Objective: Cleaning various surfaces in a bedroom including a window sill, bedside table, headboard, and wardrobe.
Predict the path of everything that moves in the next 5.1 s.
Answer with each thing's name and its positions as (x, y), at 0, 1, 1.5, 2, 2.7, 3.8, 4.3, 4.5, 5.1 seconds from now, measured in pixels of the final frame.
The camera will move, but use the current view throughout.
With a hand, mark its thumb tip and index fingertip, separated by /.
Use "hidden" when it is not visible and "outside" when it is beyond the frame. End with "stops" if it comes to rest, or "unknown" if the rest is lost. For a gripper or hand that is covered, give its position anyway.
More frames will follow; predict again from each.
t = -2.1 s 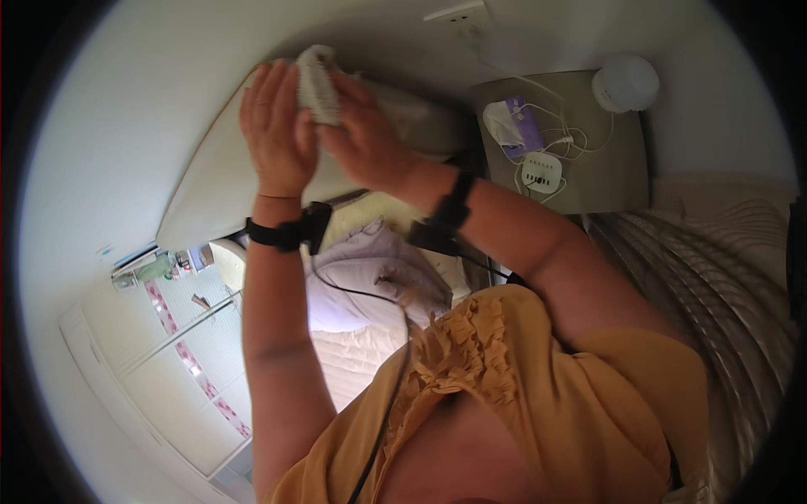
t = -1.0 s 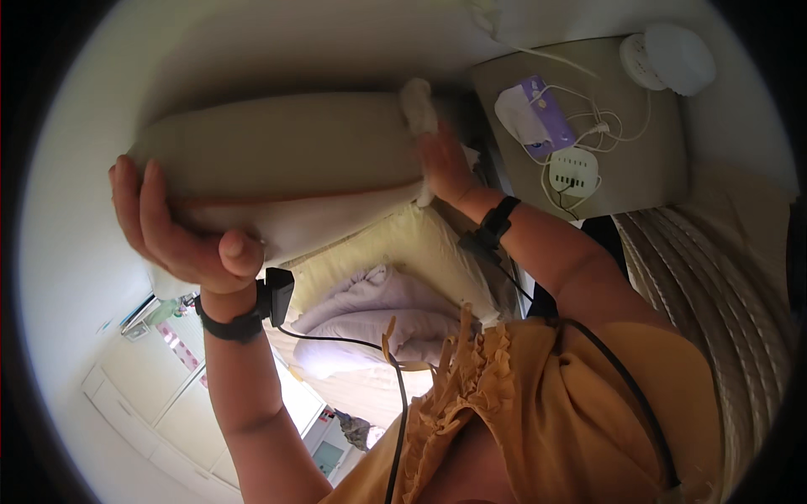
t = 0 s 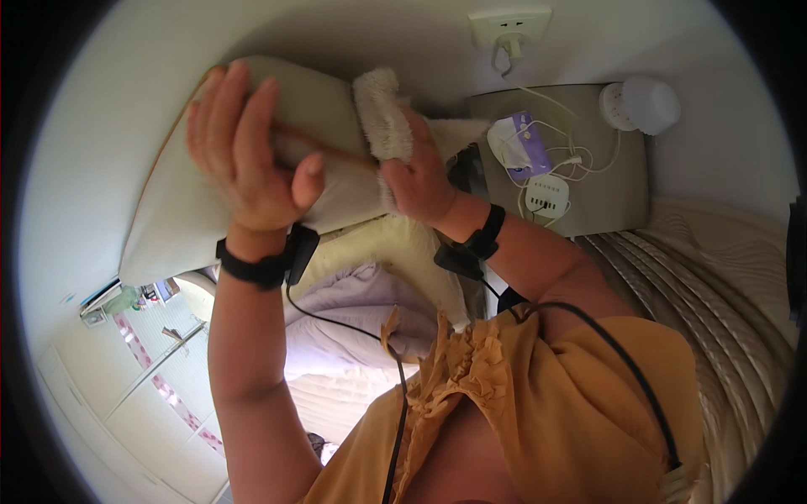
light grey cleaning cloth: (388, 123) (463, 161) (439, 169) (253, 157) (222, 180) (311, 254) (241, 214) (246, 228) (382, 423)
left hand: (323, 150)/(272, 75) (305, 163)/(211, 94) (330, 120)/(295, 63) (332, 268)/(288, 251) (415, 263)/(396, 248) (315, 254)/(307, 230) (236, 182)/(217, 216) (241, 204)/(231, 224) (382, 429)/(379, 425)
right hand: (384, 158)/(379, 119) (451, 152)/(449, 154) (432, 134)/(423, 121) (302, 191)/(220, 180) (247, 210)/(226, 225) (258, 223)/(200, 246) (257, 197)/(190, 171) (265, 193)/(197, 170) (230, 217)/(161, 224)

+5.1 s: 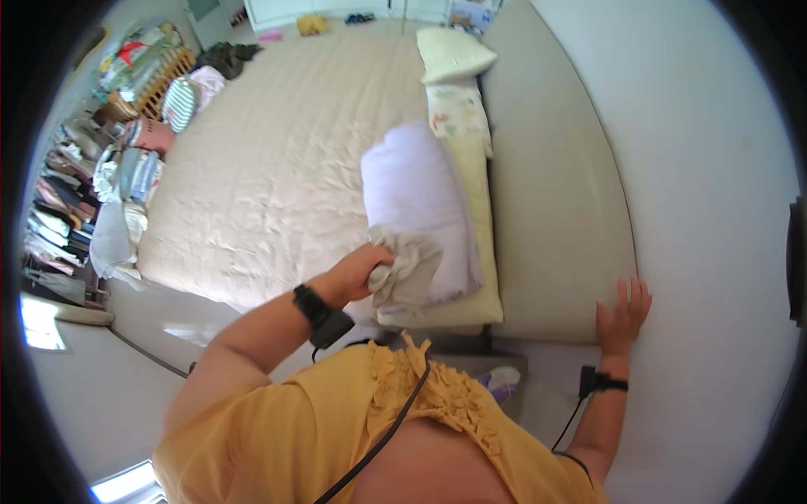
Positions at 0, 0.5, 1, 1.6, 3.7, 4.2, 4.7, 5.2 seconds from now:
light grey cleaning cloth: (403, 267) (283, 255) (152, 282) (123, 314) (64, 272) (66, 256) (71, 213) (86, 182)
left hand: (391, 261)/(399, 262) (266, 246)/(284, 239) (133, 284)/(140, 274) (112, 336)/(112, 324) (63, 291)/(67, 291) (62, 264)/(65, 266) (65, 219)/(68, 219) (83, 177)/(85, 179)
right hand: (602, 301)/(624, 280) (430, 295)/(437, 270) (171, 279)/(171, 270) (121, 272)/(123, 285) (61, 253)/(63, 260) (70, 240)/(73, 241) (75, 211)/(78, 209) (90, 181)/(92, 180)

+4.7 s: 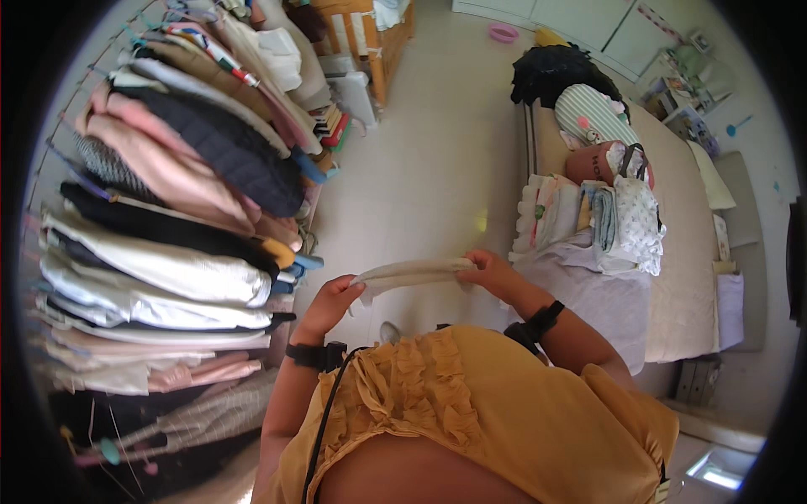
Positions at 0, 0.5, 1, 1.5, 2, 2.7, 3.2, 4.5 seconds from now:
light grey cleaning cloth: (411, 273) (452, 190) (458, 96) (479, 40) (499, 9) (526, 2) (537, 7) outside
left hand: (363, 286)/(370, 287) (415, 164)/(414, 170) (427, 83)/(427, 89) (464, 22)/(466, 26) outside/(495, 5) outside outside outside
right hand: (458, 274)/(460, 267) (491, 199)/(501, 200) (489, 103)/(494, 105) (505, 51)/(508, 57) (508, 17)/(515, 17) outside/(525, 4) (542, 5)/(541, 9) outside

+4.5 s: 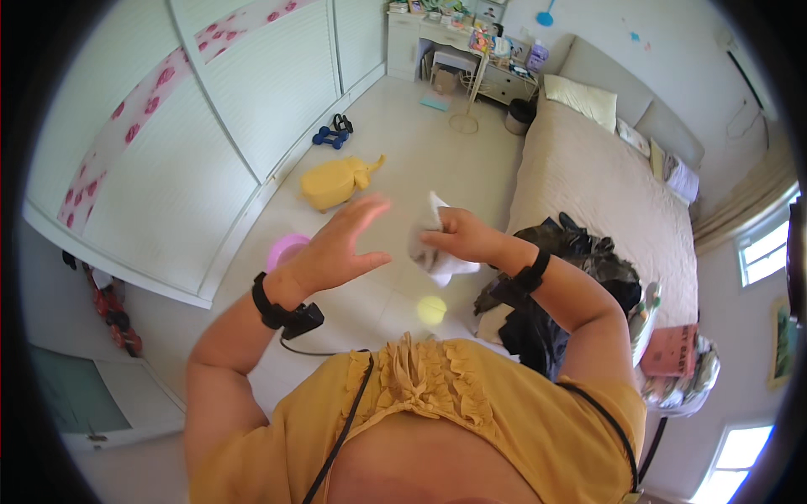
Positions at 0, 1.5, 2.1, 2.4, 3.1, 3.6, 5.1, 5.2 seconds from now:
light grey cleaning cloth: (436, 246) (368, 292) (333, 272) (348, 255) (431, 268) (437, 245) (351, 196) (351, 177)
left hand: (387, 261)/(391, 206) (357, 303)/(357, 268) (297, 258)/(302, 248) (300, 266)/(297, 251) (385, 240)/(402, 262) (422, 223)/(429, 226) (339, 200)/(341, 197) (332, 194)/(334, 190)
right hand: (423, 242)/(428, 244) (352, 288)/(341, 287) (397, 262)/(396, 254) (398, 241)/(397, 238) (439, 245)/(433, 247) (475, 274)/(467, 270) (643, 294)/(618, 312) (629, 271)/(606, 287)

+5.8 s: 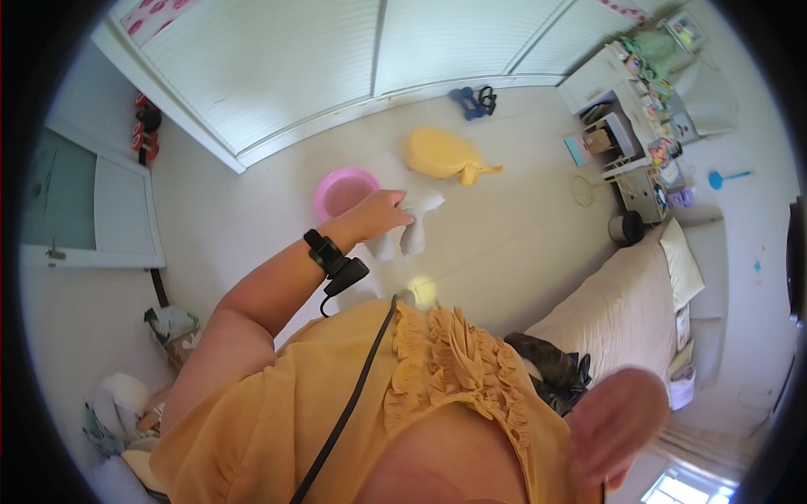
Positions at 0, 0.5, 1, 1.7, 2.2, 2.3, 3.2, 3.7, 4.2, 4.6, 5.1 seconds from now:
light grey cleaning cloth: (406, 226) (444, 240) (489, 208) (570, 155) (635, 113) (629, 104) (623, 37) outside outside outside outside
left hand: (411, 219)/(407, 215) (443, 235)/(448, 234) (476, 205)/(476, 173) (579, 142)/(575, 143) (642, 105)/(636, 114) (634, 98)/(631, 106) (621, 34)/(619, 30) outside outside outside outside
right hand: (616, 469)/(606, 474) (465, 246)/(459, 212) (507, 212)/(493, 198) (595, 163)/(601, 148) (626, 116)/(635, 104) (630, 104)/(632, 95) (626, 34)/(619, 31) outside outside outside outside

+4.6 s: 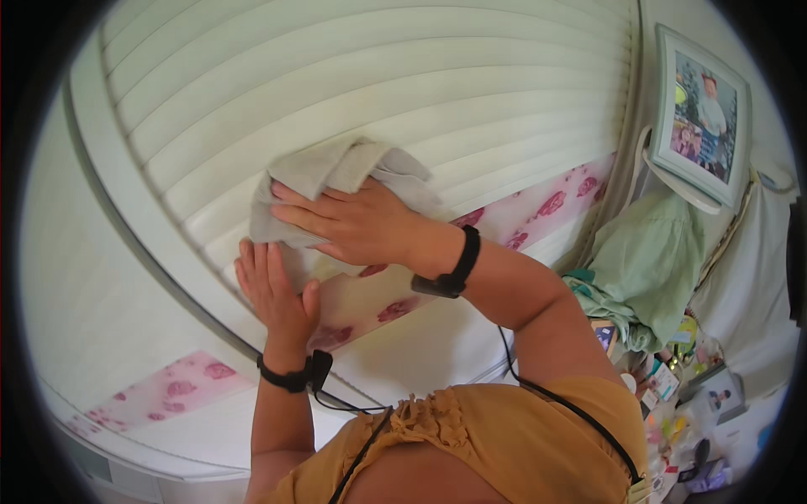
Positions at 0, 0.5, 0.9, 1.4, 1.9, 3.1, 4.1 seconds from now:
light grey cleaning cloth: (343, 195) (484, 141) (499, 189) (464, 226) (557, 182) (552, 195) (488, 216)
left hand: (310, 275)/(269, 242) (315, 270)/(281, 236) (314, 272)/(283, 237) (312, 269)/(281, 235) (311, 265)/(280, 231) (309, 267)/(273, 236) (367, 293)/(363, 262)
right hand: (324, 243)/(282, 213) (446, 143)/(469, 102) (478, 197)/(485, 163) (451, 241)/(443, 215) (553, 172)/(570, 161) (538, 179)/(545, 166) (488, 205)/(490, 192)

